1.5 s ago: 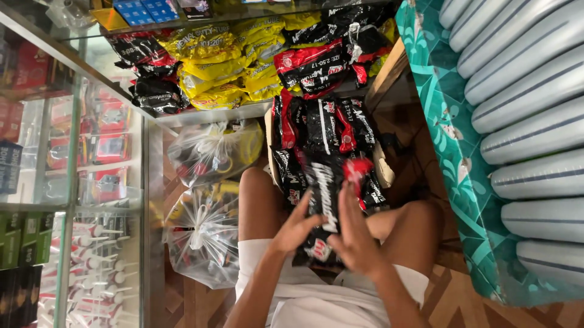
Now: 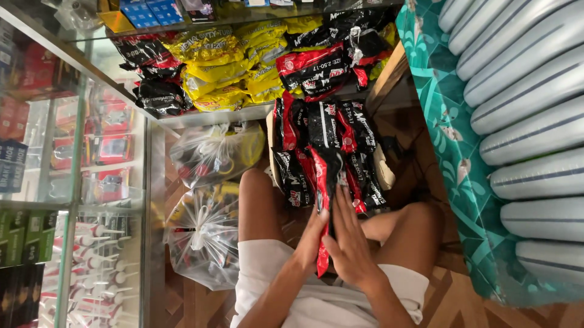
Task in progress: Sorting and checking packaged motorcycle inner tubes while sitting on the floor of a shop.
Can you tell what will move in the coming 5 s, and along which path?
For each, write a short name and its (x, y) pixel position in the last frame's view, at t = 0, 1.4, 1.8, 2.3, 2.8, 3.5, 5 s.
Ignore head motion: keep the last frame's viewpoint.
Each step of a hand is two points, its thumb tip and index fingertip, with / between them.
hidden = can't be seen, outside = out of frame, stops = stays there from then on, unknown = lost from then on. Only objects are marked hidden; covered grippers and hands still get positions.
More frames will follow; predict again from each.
black and red inner tube packet: (326, 202) (301, 209) (307, 206) (316, 206) (311, 208) (320, 213) (298, 203)
small dark grey cloth: hidden (321, 200) (323, 211) hidden hidden (323, 180) hidden
left hand: (323, 210)/(329, 193) (295, 220)/(318, 216) (302, 218)/(322, 215) (305, 219)/(328, 217) (308, 227)/(321, 225) (316, 246)/(330, 223) (312, 206)/(298, 188)
right hand: (324, 239)/(336, 194) (317, 228)/(318, 197) (312, 242)/(328, 201) (311, 230)/(322, 192) (316, 221)/(314, 183) (317, 222)/(322, 181) (314, 262)/(324, 215)

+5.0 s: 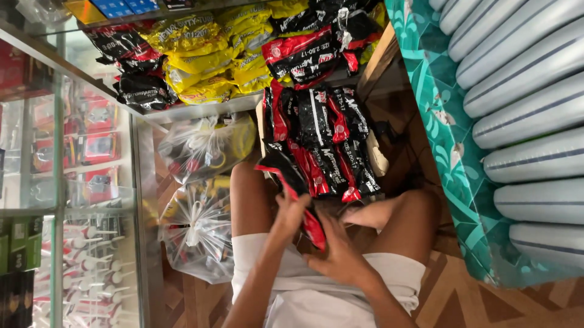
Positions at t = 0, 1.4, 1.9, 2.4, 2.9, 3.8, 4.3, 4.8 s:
black and red inner tube packet: (292, 195) (357, 156) stops
black and red inner tube packet: (328, 170) (328, 170) (308, 150) (310, 153) (302, 199) (295, 206) (281, 195) (260, 184)
small dark grey cloth: hidden hidden hidden hidden hidden (322, 182) (290, 195) hidden
left hand: (306, 197)/(292, 179) (308, 218)/(308, 213) (312, 219)/(313, 212) (309, 216)/(310, 210) (299, 197)/(298, 193) (299, 187)/(302, 177) (271, 189)/(286, 185) (250, 172)/(256, 163)
right hand: (311, 255)/(319, 207) (356, 167)/(379, 155) (305, 173)/(330, 152) (312, 168)/(336, 154) (307, 215)/(329, 197) (312, 233)/(315, 194) (301, 223)/(291, 198) (289, 232)/(288, 205)

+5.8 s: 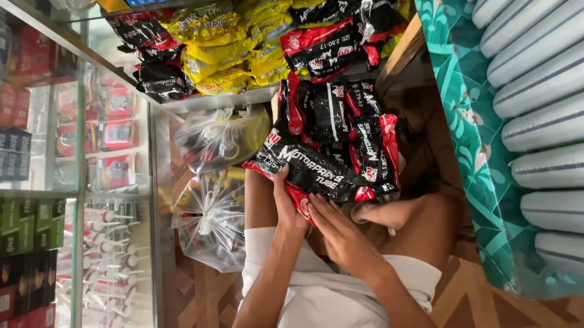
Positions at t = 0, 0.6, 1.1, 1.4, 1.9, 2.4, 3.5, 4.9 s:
black and red inner tube packet: (306, 175) (299, 168) (299, 169) (309, 167) (312, 169) (319, 170) (231, 146) (279, 164)
small dark grey cloth: hidden (322, 193) (337, 188) (345, 184) (361, 178) (358, 185) hidden hidden
left hand: (287, 167)/(301, 160) (281, 160)/(296, 151) (283, 163)/(298, 152) (301, 164)/(317, 155) (296, 164)/(314, 151) (295, 165)/(314, 152) (198, 146)/(209, 132) (263, 160)/(277, 151)
right hand: (323, 235)/(312, 204) (328, 218)/(319, 198) (332, 217)/(322, 198) (350, 202)/(345, 178) (369, 193)/(365, 170) (362, 195)/(357, 176) (258, 195)/(257, 196) (336, 154)/(320, 156)

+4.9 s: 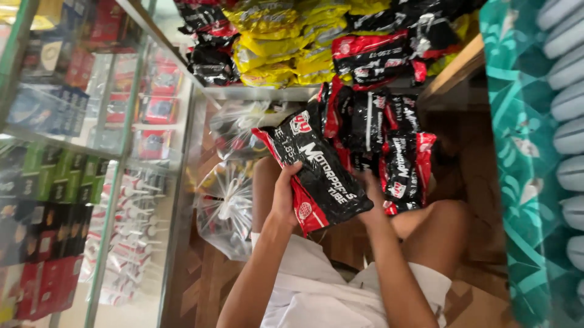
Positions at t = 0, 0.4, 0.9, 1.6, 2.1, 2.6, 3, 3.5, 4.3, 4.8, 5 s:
black and red inner tube packet: (315, 171) (338, 174) (347, 172) (337, 185) (363, 217) (377, 187) (376, 183) (375, 198) (368, 198) (369, 199) (359, 189)
small dark grey cloth: hidden (358, 203) (366, 206) (379, 209) (410, 206) (439, 203) (384, 199) (377, 195) (366, 188) (376, 198) (380, 201)
left hand: (301, 165)/(314, 158) (335, 171)/(350, 168) (343, 170)/(361, 169) (330, 186)/(347, 180) (353, 215)/(362, 198) (365, 187)/(376, 174) (364, 168)/(380, 170) (371, 191)/(375, 170) (346, 188)/(364, 186) (332, 174)/(367, 182) (338, 167)/(359, 174)
right hand: (368, 170)/(351, 168) (360, 198)/(376, 172) (366, 220)/(373, 189) (381, 224)/(382, 201) (381, 203)/(388, 170) (434, 226)/(441, 203) (359, 230)/(381, 193) (362, 209)/(392, 157) (362, 221)/(360, 194) (349, 215)/(346, 186) (346, 233)/(343, 208)

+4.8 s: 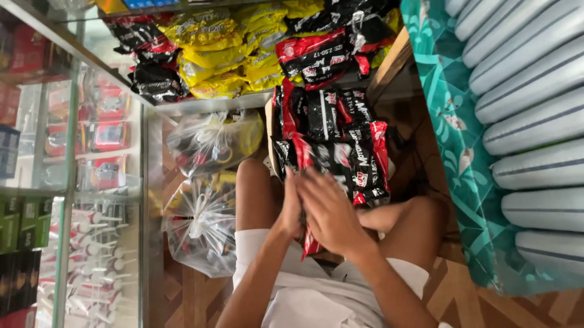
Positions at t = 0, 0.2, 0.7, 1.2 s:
black and red inner tube packet: (327, 187) (316, 179) (307, 178) (319, 197)
small dark grey cloth: (330, 184) (335, 187) (346, 193) hidden
left hand: (290, 169)/(325, 172) (295, 162)/(315, 165) (309, 180)/(307, 163) (316, 203)/(309, 177)
right hand: (308, 205)/(300, 179) (310, 224)/(303, 200) (342, 196)/(346, 179) (350, 174)/(349, 157)

